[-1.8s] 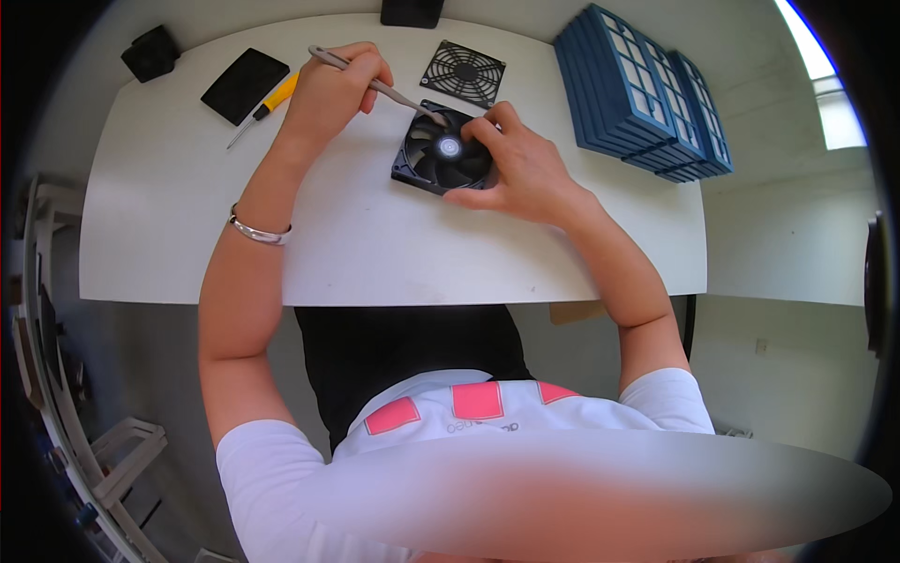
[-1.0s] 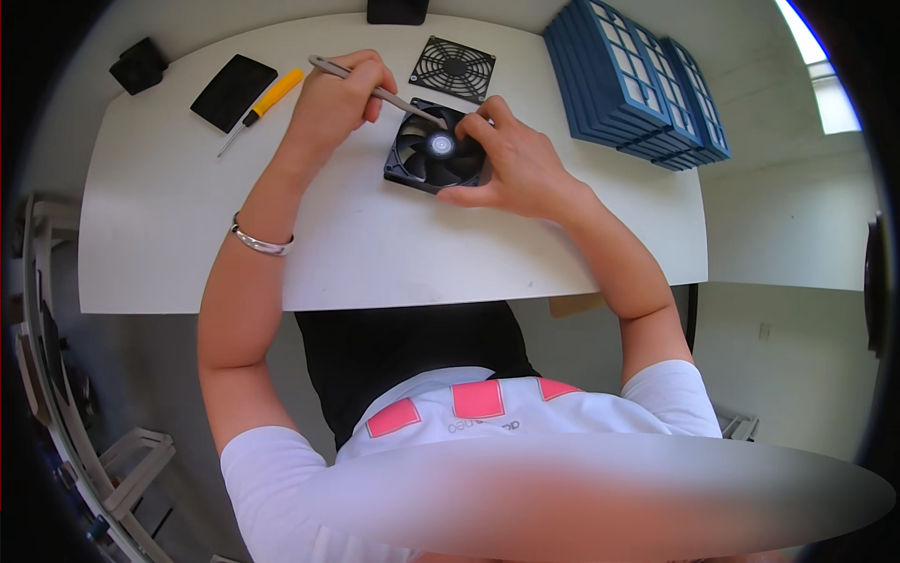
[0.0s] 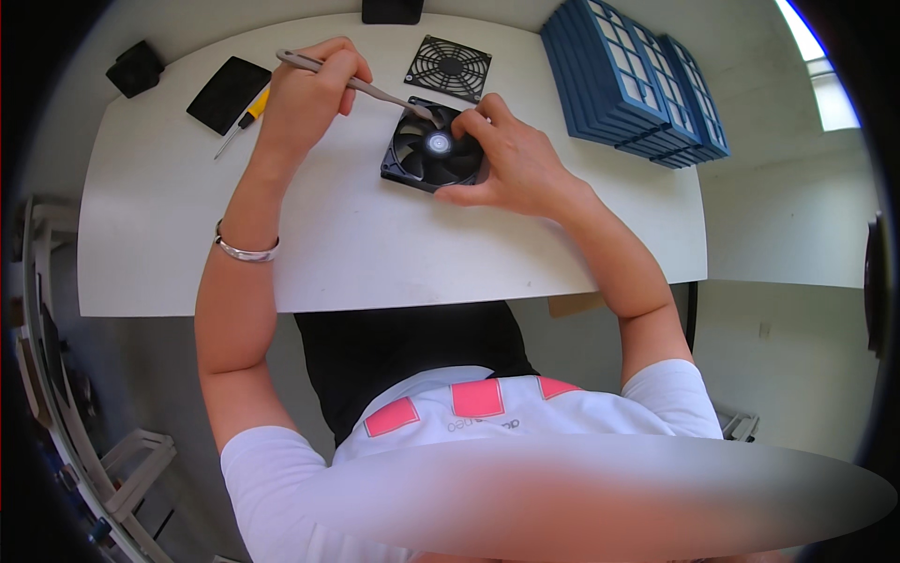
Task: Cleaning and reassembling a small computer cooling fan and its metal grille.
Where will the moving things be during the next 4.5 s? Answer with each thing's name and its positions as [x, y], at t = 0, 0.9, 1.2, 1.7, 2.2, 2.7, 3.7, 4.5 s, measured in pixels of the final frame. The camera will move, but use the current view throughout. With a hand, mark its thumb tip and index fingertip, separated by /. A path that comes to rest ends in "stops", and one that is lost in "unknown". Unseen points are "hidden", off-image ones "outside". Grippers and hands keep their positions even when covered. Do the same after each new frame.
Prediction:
grey toothbrush: [354, 83] [374, 91] [365, 90] [358, 84] [375, 90] [368, 90] [344, 86] [323, 41]
black computer cooling fan: [437, 145] [439, 144] [439, 144] [438, 146] [440, 143] [438, 145] [439, 142] [473, 125]
left hand: [348, 59]/[360, 84] [363, 68]/[372, 91] [361, 66]/[369, 91] [349, 58]/[358, 82] [376, 71]/[383, 97] [365, 66]/[373, 93] [341, 59]/[349, 86] [307, 28]/[334, 36]
right hand: [446, 197]/[463, 133] [446, 198]/[473, 144] [446, 196]/[473, 139] [446, 196]/[462, 133] [448, 195]/[474, 140] [445, 194]/[459, 128] [446, 197]/[474, 142] [525, 85]/[464, 120]

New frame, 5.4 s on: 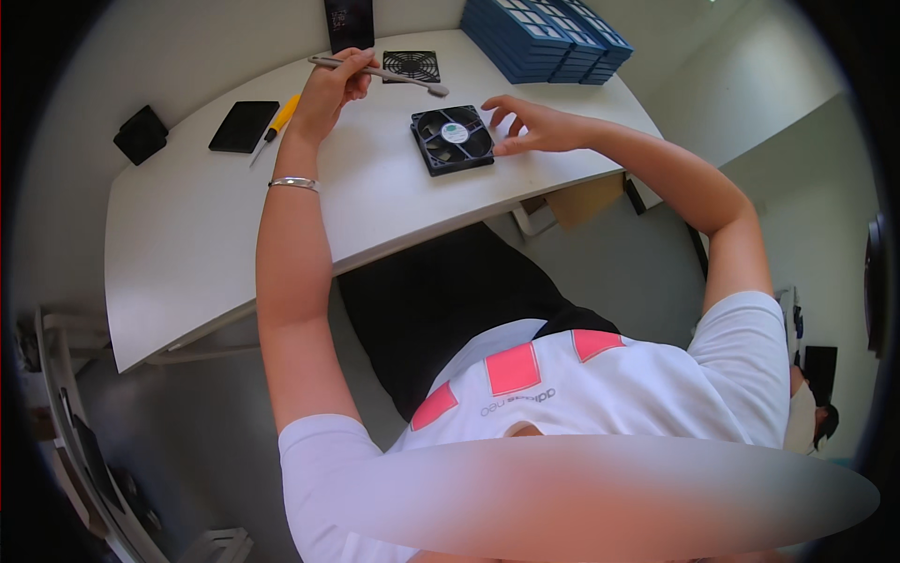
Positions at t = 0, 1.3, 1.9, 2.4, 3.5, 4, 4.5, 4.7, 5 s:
grey toothbrush: [380, 72] [374, 89] [362, 87] [371, 91] [369, 96] [417, 104] [412, 106] [389, 100] [377, 98]
black computer cooling fan: [453, 138] [426, 143] [426, 143] [429, 146] [428, 148] stops
left hand: [367, 51]/[377, 68] [366, 66]/[365, 80] [346, 64]/[348, 78] [357, 66]/[356, 81] [353, 71]/[354, 87] [404, 78]/[406, 94] [400, 81]/[400, 98] [376, 73]/[376, 89] [364, 73]/[365, 88]
right hand: [493, 147]/[488, 116] [478, 150]/[421, 100] [476, 143]/[412, 103] [476, 144]/[415, 103] [476, 144]/[418, 99] [477, 146]/[416, 93] [471, 149]/[414, 95] [470, 151]/[413, 96] [473, 154]/[414, 109]

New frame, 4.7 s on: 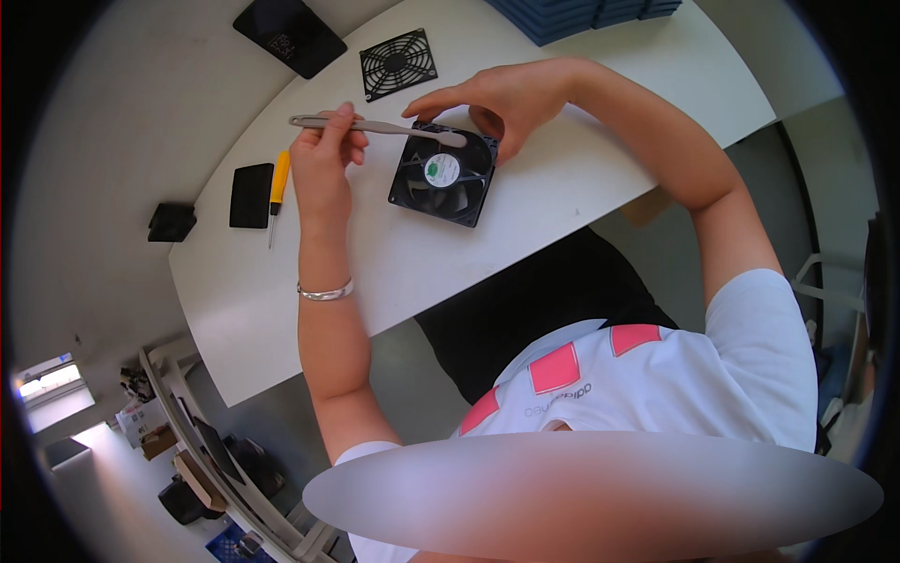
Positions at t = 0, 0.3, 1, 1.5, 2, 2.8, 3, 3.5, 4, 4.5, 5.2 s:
grey toothbrush: [378, 127] [365, 127] [357, 145] [342, 145] [324, 143] [333, 154] [333, 147] [328, 130] [326, 143] [313, 141] [333, 135]
black computer cooling fan: [443, 173] [444, 175] [451, 183] [443, 171] [442, 167] [438, 161] [433, 157] [427, 151] [426, 149] [422, 142] [422, 141]
left hand: [345, 104]/[358, 118] [334, 106]/[345, 120] [333, 113]/[338, 131] [313, 114]/[321, 132] [298, 117]/[305, 133] [306, 120]/[313, 138] [306, 117]/[315, 133] [302, 108]/[313, 123] [309, 120]/[316, 141] [284, 117]/[297, 131] [338, 113]/[344, 128]
right hand: [504, 159]/[406, 110] [509, 162]/[416, 124] [508, 180]/[419, 133] [505, 184]/[432, 122] [498, 177]/[421, 120] [490, 180]/[429, 114] [482, 181]/[429, 110] [482, 176]/[437, 114] [483, 168]/[443, 118] [475, 162]/[442, 116] [473, 165]/[442, 118]

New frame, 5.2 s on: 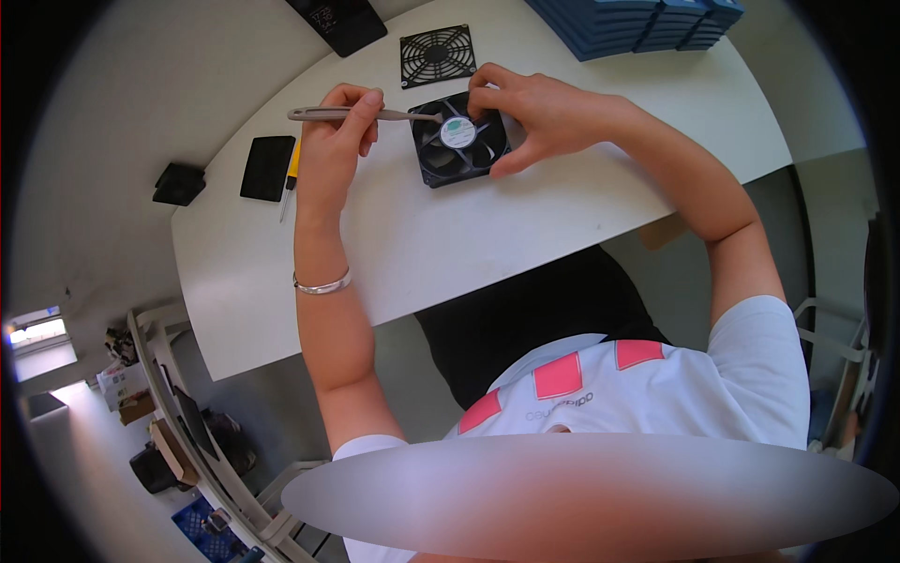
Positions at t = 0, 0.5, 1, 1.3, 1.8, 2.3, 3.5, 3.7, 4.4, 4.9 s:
left hand: [378, 92]/[381, 108] [367, 108]/[375, 122] [369, 100]/[368, 115] [394, 107]/[389, 127] [397, 106]/[387, 128] [389, 101]/[383, 122] [393, 103]/[385, 122] [396, 102]/[389, 124] [372, 103]/[368, 123] [398, 101]/[392, 121]
right hand: [507, 168]/[482, 115] [507, 168]/[482, 118] [504, 168]/[472, 108] [507, 169]/[473, 112] [506, 168]/[465, 108] [506, 166]/[460, 102] [505, 165]/[469, 107] [504, 166]/[468, 107] [506, 166]/[477, 111] [510, 164]/[467, 102]

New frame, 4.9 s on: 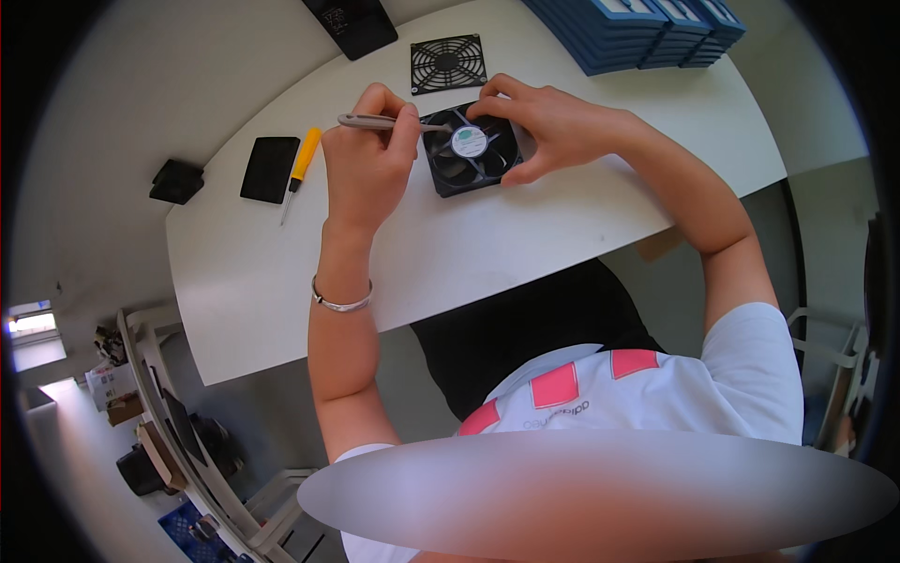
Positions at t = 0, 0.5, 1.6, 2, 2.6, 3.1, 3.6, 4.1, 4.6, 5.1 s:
grey toothbrush: [394, 124] [389, 126] [384, 140] [380, 143] [399, 142] [390, 145] [382, 143] [380, 143] stops
left hand: [412, 106]/[405, 127] [407, 108]/[401, 129] [408, 128]/[397, 141] [406, 124]/[393, 143] [420, 120]/[407, 137] [411, 124]/[398, 141] [402, 127]/[392, 141] stops

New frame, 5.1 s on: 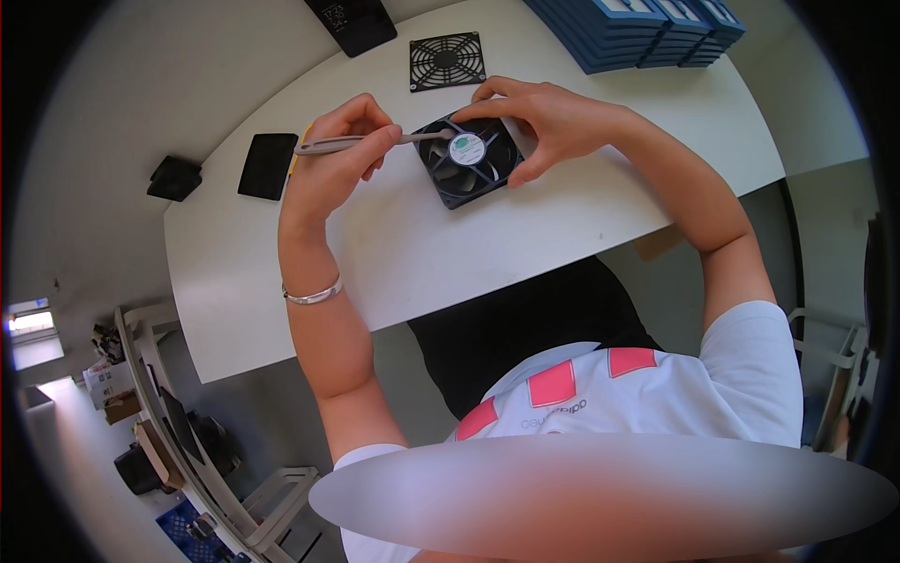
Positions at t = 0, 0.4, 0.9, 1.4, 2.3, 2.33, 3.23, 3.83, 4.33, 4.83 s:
grey toothbrush: [375, 141] [368, 146] [360, 133] [388, 131] [350, 144] [347, 140] [356, 138] [363, 141] [373, 138] [381, 130]
left hand: [400, 127]/[387, 139] [397, 132]/[383, 144] [374, 116]/[368, 131] [412, 115]/[403, 126] [367, 127]/[357, 140] [359, 123]/[350, 136] [375, 121]/[367, 136] [380, 128]/[370, 140] [393, 121]/[384, 135] [403, 113]/[399, 122]
right hand: [519, 183]/[464, 117] [520, 179]/[465, 114] [519, 168]/[480, 116] [517, 170]/[485, 121] [520, 178]/[470, 120] [520, 177]/[470, 119] [516, 176]/[463, 111] [516, 175]/[463, 111] [516, 172]/[463, 109] [516, 166]/[479, 112]

